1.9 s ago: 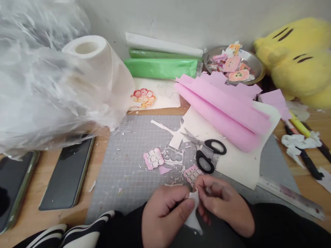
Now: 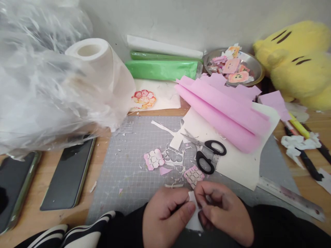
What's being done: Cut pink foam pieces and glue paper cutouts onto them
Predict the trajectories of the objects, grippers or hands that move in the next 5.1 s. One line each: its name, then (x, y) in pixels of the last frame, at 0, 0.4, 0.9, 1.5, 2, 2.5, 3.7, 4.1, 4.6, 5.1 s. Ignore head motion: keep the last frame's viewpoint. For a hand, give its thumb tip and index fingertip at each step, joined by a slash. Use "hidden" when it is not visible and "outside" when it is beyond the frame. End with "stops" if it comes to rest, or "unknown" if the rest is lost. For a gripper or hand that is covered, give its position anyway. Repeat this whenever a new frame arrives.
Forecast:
white backing paper scrap: (194, 214) (193, 214) (193, 214) (196, 212) (196, 214) (195, 212) (193, 212) (195, 216) (195, 223) (190, 229)
left hand: (200, 202)/(199, 224) (199, 201)/(195, 222) (199, 201)/(194, 224) (199, 203)/(187, 229) (196, 207)/(187, 228) (194, 203)/(180, 219) (198, 204)/(186, 227) (204, 216)/(181, 231) (183, 226)/(183, 223) (185, 217)/(186, 226)
right hand: (198, 209)/(203, 208) (196, 207)/(203, 204) (196, 205)/(202, 205) (203, 201)/(206, 202) (204, 209)/(203, 209) (203, 190)/(209, 196) (202, 181)/(206, 187) (197, 181)/(190, 185) (197, 185)/(200, 192) (194, 190)/(197, 191)

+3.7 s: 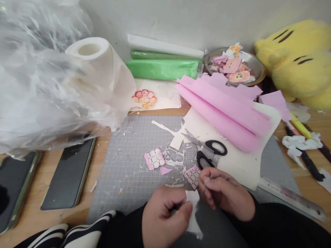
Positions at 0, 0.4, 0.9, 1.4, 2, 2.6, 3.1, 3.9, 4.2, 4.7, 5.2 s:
white backing paper scrap: (193, 212) (196, 216) (196, 223) (190, 229) (189, 219) (182, 224) (167, 194) (159, 181) (165, 177) (171, 187) (180, 201)
small pink foam triangle: (165, 170) (165, 170) (165, 170) (165, 170) (165, 170) (165, 170) hidden hidden hidden hidden (193, 216)
left hand: (198, 203)/(187, 227) (205, 216)/(182, 231) (184, 225)/(183, 223) (186, 217)/(187, 226) (192, 198)/(193, 192) (189, 190)/(191, 194) (164, 176)/(169, 175) (144, 165)/(154, 150) (165, 182)/(169, 169) (159, 178)/(169, 172) outside
right hand: (203, 181)/(207, 187) (197, 181)/(191, 185) (198, 185)/(200, 191) (195, 190)/(197, 191) (196, 188)/(198, 192) (186, 223)/(187, 202) (189, 213)/(194, 213) (188, 209)/(193, 208) (188, 207)/(193, 207) (185, 206)/(191, 205) (191, 222)/(181, 219)

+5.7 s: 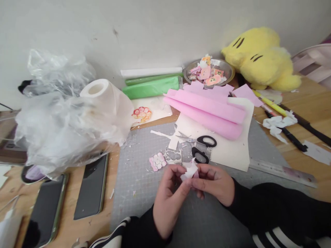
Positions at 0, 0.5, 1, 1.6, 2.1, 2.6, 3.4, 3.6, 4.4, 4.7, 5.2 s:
white backing paper scrap: (189, 172) (181, 168) (179, 163) (182, 167) (185, 172) (183, 170) (188, 176) (184, 174) (187, 175) (185, 178) (184, 185)
left hand: (189, 178)/(187, 174) (176, 162)/(175, 168) (178, 161)/(176, 166) (177, 164)/(179, 168) (183, 168)/(183, 172) (178, 166)/(180, 172) (188, 171)/(188, 181) (184, 168)/(183, 179) (185, 171)/(184, 182) stops
right hand: (189, 182)/(191, 180) (174, 202)/(179, 217) (184, 190)/(188, 213) (186, 169)/(187, 168) (183, 183)/(187, 172) (183, 182)/(192, 184) (183, 182)/(193, 183) (184, 181)/(195, 187) (184, 187)/(193, 197) (184, 200)/(193, 211) (179, 210)/(191, 221)

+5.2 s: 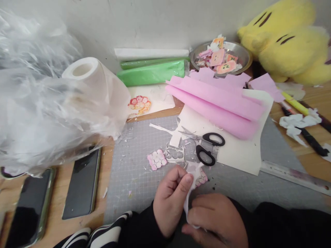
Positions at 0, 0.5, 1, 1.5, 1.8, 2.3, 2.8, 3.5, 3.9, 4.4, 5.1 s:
white backing paper scrap: (190, 192) (184, 196) (192, 205) (190, 205) (189, 205) (189, 206) (190, 207) (187, 206) (186, 206) (189, 207) (189, 195)
left hand: (190, 174)/(188, 188) (181, 169)/(183, 183) (189, 176)/(190, 190) (186, 175)/(188, 190) (185, 174)/(187, 189) (187, 174)/(188, 189) (186, 177)/(188, 194) (181, 174)/(185, 189) (180, 171)/(185, 184) (187, 174)/(188, 189) (184, 171)/(186, 187)
right hand: (184, 226)/(197, 235) (182, 235)/(193, 239) (187, 198)/(192, 198) (194, 198)/(195, 201) (195, 197)/(199, 198) (187, 194)/(194, 199) (197, 199)/(219, 210) (193, 192)/(202, 206) (199, 188)/(193, 213) (189, 199)/(191, 199) (188, 201)/(190, 193)

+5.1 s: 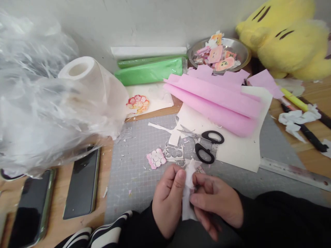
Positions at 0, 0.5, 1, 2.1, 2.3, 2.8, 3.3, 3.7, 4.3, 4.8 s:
white backing paper scrap: (188, 193) (192, 188) (191, 188) (190, 187) (190, 187) (189, 188) (190, 191) (192, 188) (189, 184) (190, 186)
left hand: (183, 170)/(185, 185) (190, 174)/(191, 185) (188, 172)/(189, 182) (188, 173)/(189, 183) (188, 174)/(189, 184) (189, 174)/(188, 182) (190, 175)/(189, 185) (192, 176)/(191, 185) (187, 173)/(189, 183) (187, 173)/(189, 184)
right hand: (187, 199)/(189, 191) (188, 201)/(191, 198) (201, 190)/(200, 188) (195, 191)/(191, 191) (198, 194)/(192, 193) (192, 200)/(186, 194) (197, 201)/(192, 199) (190, 200)/(185, 194) (192, 192)/(192, 187) (188, 199)/(192, 196)

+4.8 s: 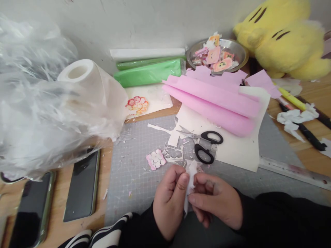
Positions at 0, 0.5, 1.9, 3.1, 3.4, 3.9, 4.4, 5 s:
right hand: (188, 199)/(192, 197) (192, 203)/(190, 199) (196, 217)/(192, 214) (193, 208)/(192, 204) (187, 206)/(188, 206) (186, 200)/(190, 199) (193, 197)/(192, 194) (197, 195)/(211, 212)

